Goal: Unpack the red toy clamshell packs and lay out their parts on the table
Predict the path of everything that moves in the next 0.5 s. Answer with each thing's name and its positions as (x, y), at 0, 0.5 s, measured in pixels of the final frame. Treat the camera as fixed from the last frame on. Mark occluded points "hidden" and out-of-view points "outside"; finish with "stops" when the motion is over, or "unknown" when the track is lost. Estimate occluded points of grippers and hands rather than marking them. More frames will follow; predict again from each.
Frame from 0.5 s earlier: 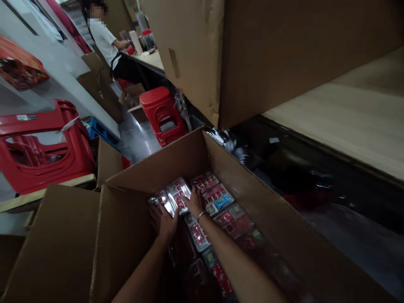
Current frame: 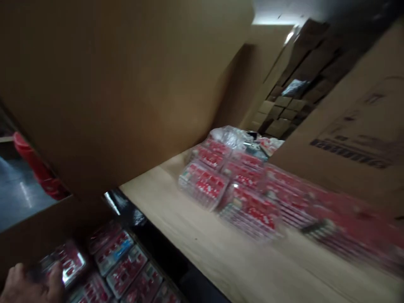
stack of red clamshell packs: (203, 184) (186, 188)
stack of red clamshell packs: (251, 211) (224, 216)

